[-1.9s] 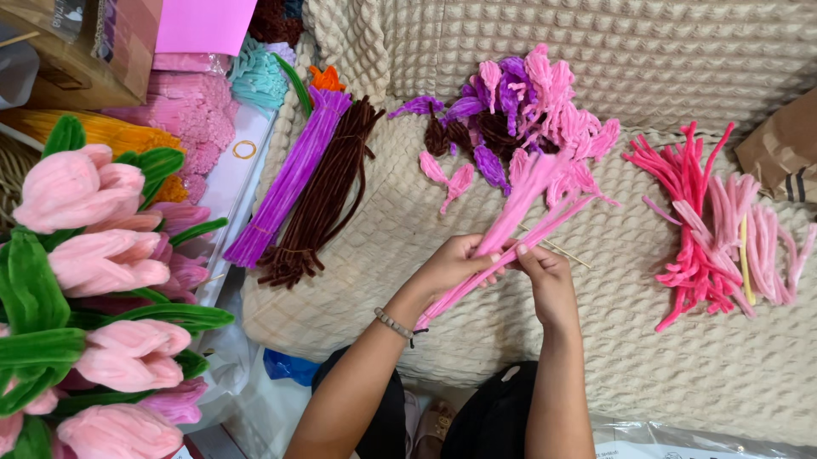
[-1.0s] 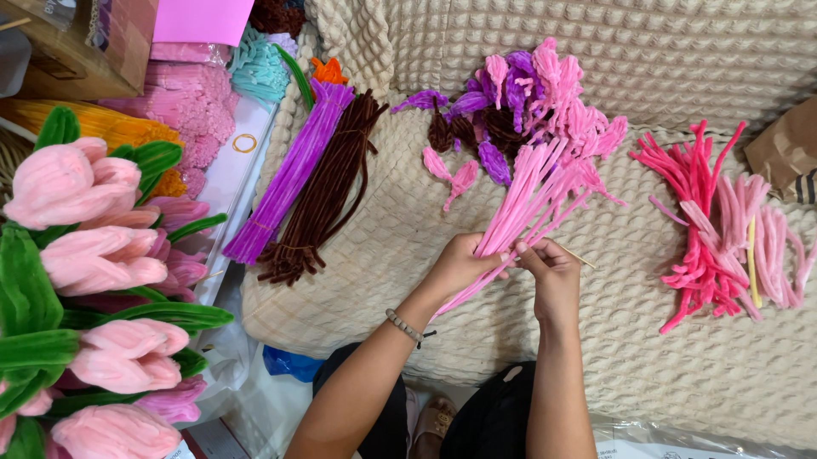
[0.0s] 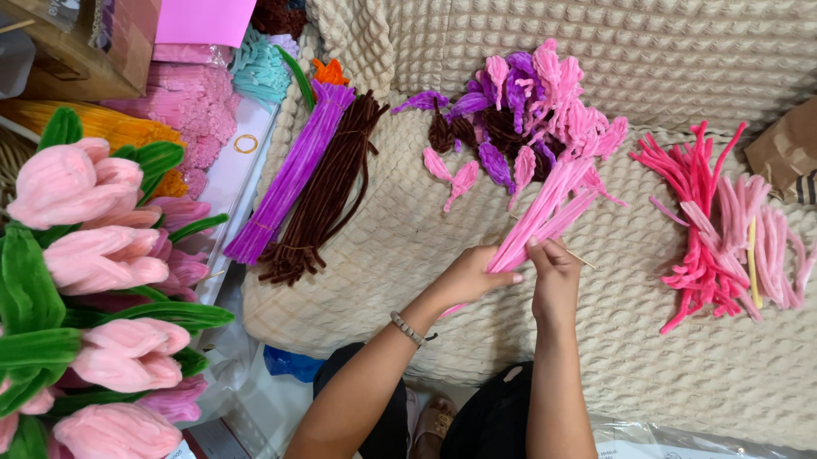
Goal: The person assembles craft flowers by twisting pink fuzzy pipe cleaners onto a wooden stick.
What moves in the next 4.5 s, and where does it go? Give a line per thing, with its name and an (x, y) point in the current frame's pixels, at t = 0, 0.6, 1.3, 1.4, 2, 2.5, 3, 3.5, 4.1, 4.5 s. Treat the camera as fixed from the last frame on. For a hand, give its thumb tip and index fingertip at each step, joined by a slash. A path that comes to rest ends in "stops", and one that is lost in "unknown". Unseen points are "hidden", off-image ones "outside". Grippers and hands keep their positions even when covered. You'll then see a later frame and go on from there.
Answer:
bundle of light pink pipe cleaners: (516, 242) (455, 225) (493, 240) (471, 236) (393, 244) stops
small bunch of pink pipe cleaners: hidden (630, 272) (521, 255) (549, 256) (497, 265) (500, 266) (491, 279) (487, 275) (475, 278) (464, 274)
single pink pipe cleaner: hidden hidden hidden hidden (479, 311) (462, 281) (458, 271) stops
left hand: (522, 279)/(505, 274) (463, 240)/(465, 237) (510, 260)/(500, 267) (478, 249)/(479, 257) (501, 231)/(508, 220) (470, 206)/(462, 179) (501, 207)/(508, 195) (470, 199)/(467, 162) (429, 184)/(423, 162) (414, 181)/(407, 161)
right hand: (529, 238)/(522, 234) (662, 262)/(662, 263) (541, 235)/(533, 231) (577, 240)/(566, 234) (500, 244)/(490, 245) (503, 241)/(493, 245) (486, 248)/(476, 253) (480, 255)/(470, 256) (489, 299)/(461, 268) (458, 309)/(455, 296)

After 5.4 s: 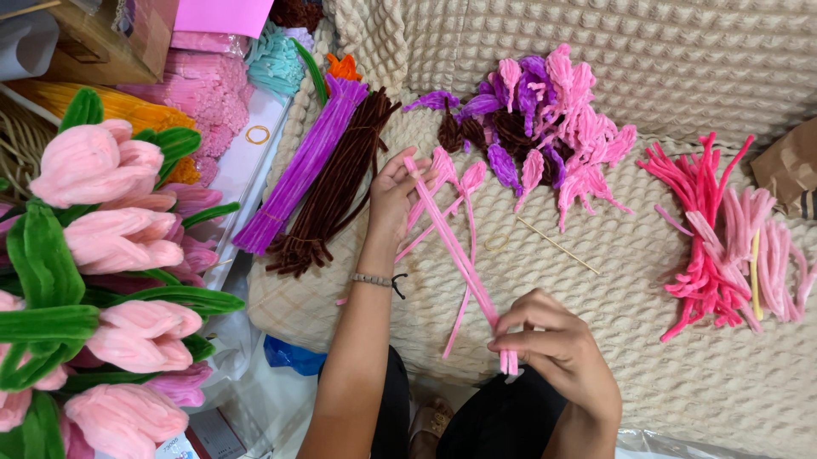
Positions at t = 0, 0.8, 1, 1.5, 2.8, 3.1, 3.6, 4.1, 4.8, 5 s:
small bunch of pink pipe cleaners: (462, 264) (505, 311) (509, 315) (514, 298) (502, 286) (481, 255) (458, 234) (461, 229) (445, 247) (459, 267)
left hand: (420, 174)/(416, 149) (525, 270)/(555, 270) (523, 270)/(560, 266) (540, 263)/(549, 260) (512, 227)/(518, 220) (471, 207)/(481, 201) (430, 185)/(437, 179) (412, 182)/(418, 174) (429, 189)/(436, 182) (467, 205)/(473, 201)
right hand: (515, 351)/(489, 347) (517, 284)/(512, 282) (522, 283)/(516, 279) (518, 273)/(515, 274) (500, 253)/(487, 263) (478, 260)/(468, 271) (474, 267)/(469, 284) (490, 260)/(478, 262) (482, 267)/(479, 244) (460, 280)/(449, 261)

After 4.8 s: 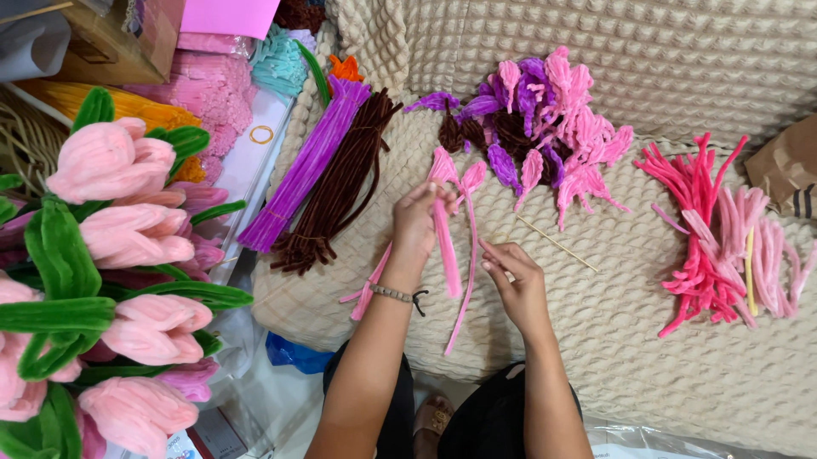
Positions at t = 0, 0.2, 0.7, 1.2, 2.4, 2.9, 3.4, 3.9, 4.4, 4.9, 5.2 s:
small bunch of pink pipe cleaners: (447, 245) (461, 265) (464, 269) (494, 250) (500, 238) (480, 236) (443, 208) (472, 226) (509, 239) (514, 243) (497, 227)
single pink pipe cleaner: (472, 268) (472, 268) (472, 268) (472, 268) (472, 268) (472, 268) (482, 213) (508, 247) (513, 245) (513, 239) (509, 247)
left hand: (430, 188)/(437, 181) (468, 204)/(474, 200) (472, 211)/(478, 206) (511, 224)/(522, 224) (470, 202)/(486, 198) (478, 235)/(488, 232) (440, 179)/(454, 188) (481, 204)/(492, 198) (509, 246)/(515, 239) (522, 237)/(524, 244) (500, 236)/(498, 253)
right hand: (484, 264)/(481, 241) (463, 276)/(452, 258) (461, 270)/(455, 262) (481, 264)/(483, 280) (513, 249)/(518, 245) (474, 234)/(476, 223) (488, 215)/(485, 210) (509, 245)/(511, 240) (514, 243)/(516, 237) (513, 248)/(521, 245) (511, 255)/(513, 255)

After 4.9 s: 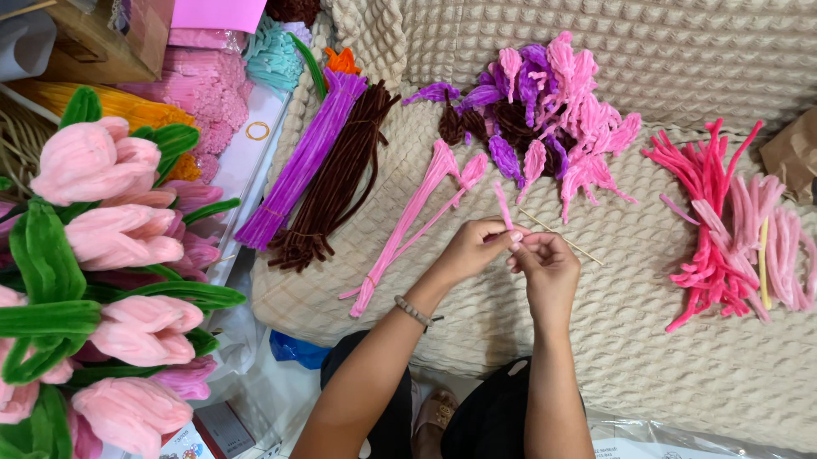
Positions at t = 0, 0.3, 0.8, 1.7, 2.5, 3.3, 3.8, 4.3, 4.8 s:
small bunch of pink pipe cleaners: (514, 237) (497, 221) (455, 198) hidden hidden (506, 284) (516, 288) (526, 291) (482, 285)
single pink pipe cleaner: (513, 233) (510, 241) (465, 211) (530, 257) (555, 260) (564, 262) (569, 274) (570, 271) (558, 243)
left hand: (522, 231)/(525, 239) (499, 231)/(497, 248) (456, 200)/(455, 217) (509, 282)/(498, 289) (515, 272)/(521, 254) (523, 271)/(529, 279) (535, 292)/(530, 310) (528, 294)/(531, 307) (504, 265)/(505, 277)
right hand: (515, 242)/(523, 239) (513, 250)/(515, 249) (554, 247)/(555, 239) (558, 228)/(553, 219) (628, 236)/(626, 230) (653, 231)/(644, 219) (650, 228)/(647, 227) (644, 234)/(645, 232) (528, 272)/(516, 264)

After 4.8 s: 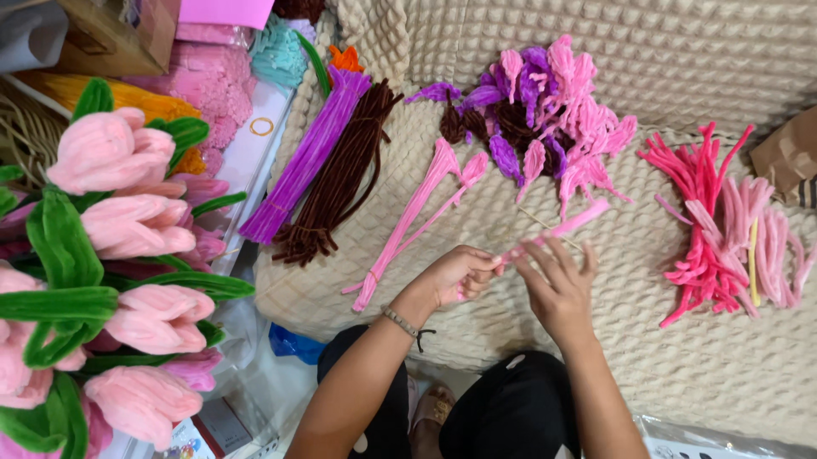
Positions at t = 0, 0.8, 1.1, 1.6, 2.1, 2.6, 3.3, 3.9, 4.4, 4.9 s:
small bunch of pink pipe cleaners: (479, 280) hidden hidden hidden (486, 255) (496, 243) (514, 239) (520, 247) (516, 252) (505, 258)
single pink pipe cleaner: (555, 233) (592, 276) (533, 287) (530, 286) (524, 182) (507, 189) (516, 228) (526, 229) (524, 233) (515, 228)
left hand: (500, 261)/(500, 272) (510, 285)/(507, 287) (520, 279)/(516, 280) (507, 274)/(504, 277) (496, 234)/(494, 218) (502, 225)/(501, 219) (516, 221)/(511, 217) (525, 226)/(516, 221) (523, 235)/(529, 241) (508, 233)/(514, 236)
right hand: (523, 267)/(512, 259) (525, 282)/(529, 289) (529, 281)/(525, 288) (516, 277)/(510, 285) (545, 223)/(551, 218) (492, 247)/(480, 251) (512, 244)/(500, 250) (508, 244)/(500, 255) (507, 246)/(501, 249) (495, 247)/(493, 244)

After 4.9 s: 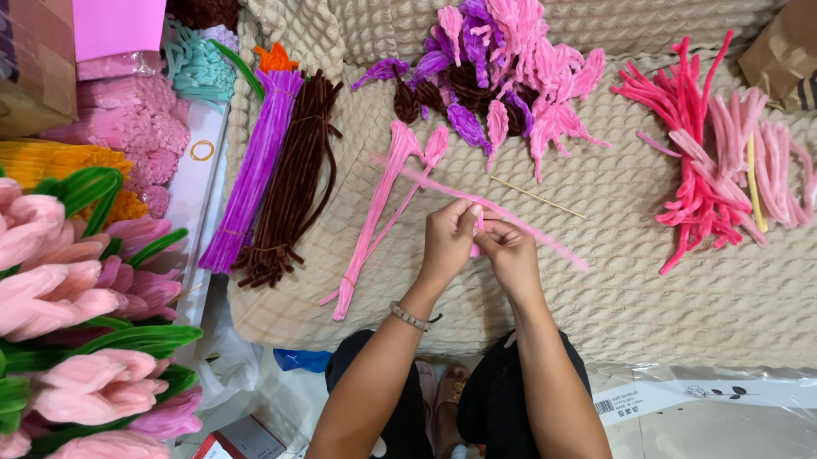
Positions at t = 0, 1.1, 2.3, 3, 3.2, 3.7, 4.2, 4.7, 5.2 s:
small bunch of pink pipe cleaners: (477, 236) (410, 185) (410, 190) (428, 202) (434, 205) (447, 213) (453, 225) (453, 233) hidden
single pink pipe cleaner: (483, 203) (408, 174) (414, 180) (432, 197) (450, 201) (469, 210) (469, 222) (475, 231) (474, 251)
thin wooden stick: (539, 198) (531, 183) (507, 208) (446, 287) (565, 196) (510, 249) (459, 299) hidden hidden
left hand: (476, 209)/(484, 212) (422, 177)/(423, 179) (418, 176)/(418, 175) (437, 195)/(437, 200) (452, 201)/(451, 200) (472, 213)/(469, 210) (479, 228)/(472, 231) (481, 241)/(476, 240) (477, 262)/(474, 267)
right hand: (466, 226)/(463, 224) (533, 191)/(530, 186) (505, 225)/(494, 205) (459, 290)/(462, 307) (552, 216)/(538, 217) (552, 214)/(538, 214) (482, 305)/(486, 322) (519, 237)/(515, 256) (495, 308)/(498, 326)

